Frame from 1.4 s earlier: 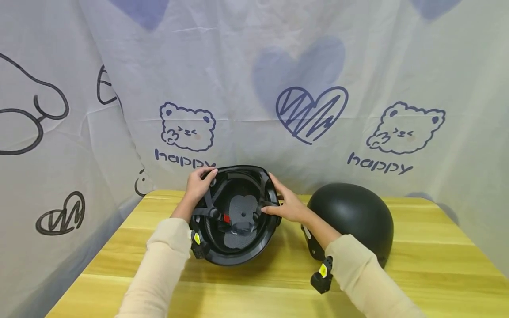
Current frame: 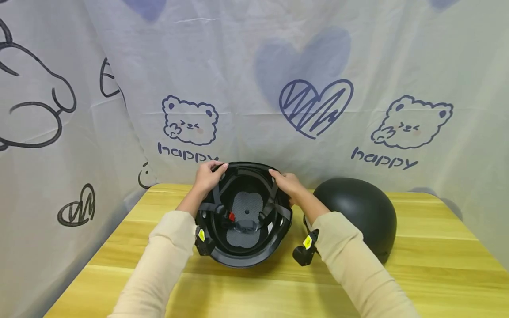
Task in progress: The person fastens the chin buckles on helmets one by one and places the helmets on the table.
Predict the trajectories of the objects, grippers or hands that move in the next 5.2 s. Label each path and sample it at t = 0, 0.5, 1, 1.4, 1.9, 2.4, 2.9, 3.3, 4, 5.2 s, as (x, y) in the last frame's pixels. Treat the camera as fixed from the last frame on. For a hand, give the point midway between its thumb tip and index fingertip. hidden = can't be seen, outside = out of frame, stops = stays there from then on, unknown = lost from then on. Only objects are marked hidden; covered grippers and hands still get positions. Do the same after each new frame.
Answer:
black helmet: (244, 214) (245, 210) (246, 205) (247, 200) (246, 189) (245, 189) (237, 191) (237, 192) (234, 196) (228, 228)
left hand: (226, 164) (226, 161) (228, 158) (228, 158) (225, 155) (214, 161) (210, 163) (209, 169) (204, 182) (195, 222)
right hand: (272, 173) (272, 172) (273, 171) (274, 169) (275, 168) (275, 175) (267, 187) (272, 185) (264, 195) (255, 233)

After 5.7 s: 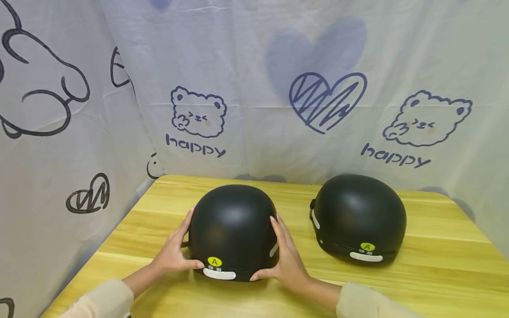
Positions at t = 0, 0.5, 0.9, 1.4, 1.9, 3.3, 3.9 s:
black helmet: (234, 232) (234, 235) (236, 233) (237, 228) (238, 224) (237, 207) (238, 206)
left hand: (201, 230) (202, 234) (205, 233) (208, 230) (210, 226) (211, 209) (210, 193)
right hand: (259, 242) (259, 247) (261, 244) (262, 238) (260, 235) (257, 216) (279, 203)

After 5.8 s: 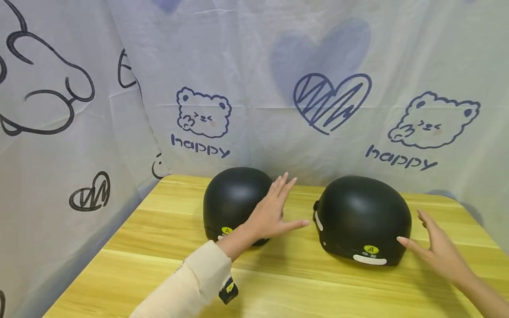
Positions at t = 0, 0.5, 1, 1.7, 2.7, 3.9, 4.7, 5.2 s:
black helmet: (363, 221) (363, 221) (363, 220) (365, 219) (367, 217) (369, 202) (373, 194) (369, 193)
left hand: (297, 197) (315, 220) (321, 225) (326, 228) (326, 220) (326, 200) (327, 186) (323, 179)
right hand: (399, 217) (401, 231) (395, 239) (393, 237) (398, 230) (404, 203) (410, 190) (411, 192)

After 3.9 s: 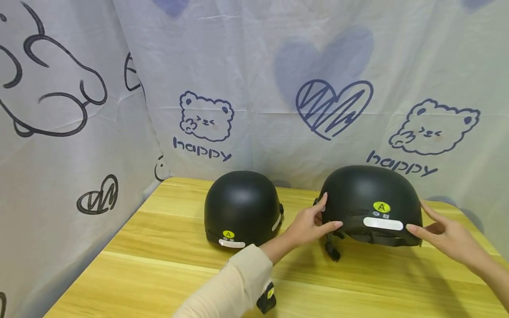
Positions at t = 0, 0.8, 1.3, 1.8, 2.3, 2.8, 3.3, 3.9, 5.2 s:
black helmet: (371, 207) (375, 199) (370, 198) (367, 195) (361, 197) (360, 205) (358, 215) (361, 219) (360, 213)
left hand: (328, 204) (329, 191) (325, 184) (320, 184) unknown
right hand: (405, 209) (411, 195) (412, 198) (411, 193) (401, 198) (396, 199) (389, 200) (391, 201) (392, 206)

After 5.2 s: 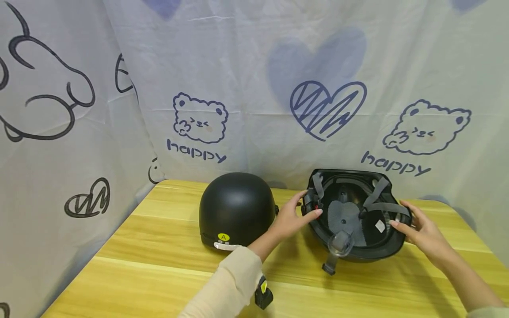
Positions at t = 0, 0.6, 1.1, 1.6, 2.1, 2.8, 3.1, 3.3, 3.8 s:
left hand: (309, 197) (320, 210) (315, 213) (311, 211) (312, 215) (318, 201) (320, 197) stops
right hand: (387, 207) (379, 207) (378, 208) (378, 209) (378, 209) (386, 204) (365, 215) (348, 228) (323, 267)

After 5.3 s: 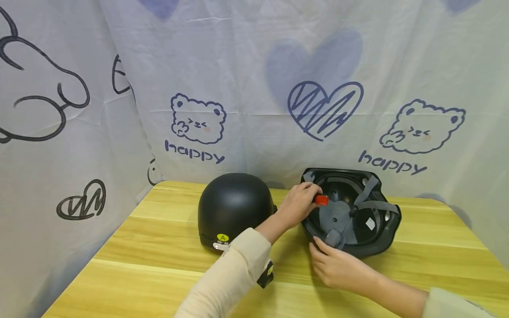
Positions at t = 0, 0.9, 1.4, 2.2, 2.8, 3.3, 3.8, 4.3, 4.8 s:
right hand: (311, 259) (320, 248) (335, 229) (341, 211) (340, 203) (338, 201) (338, 200) (336, 204) (338, 207)

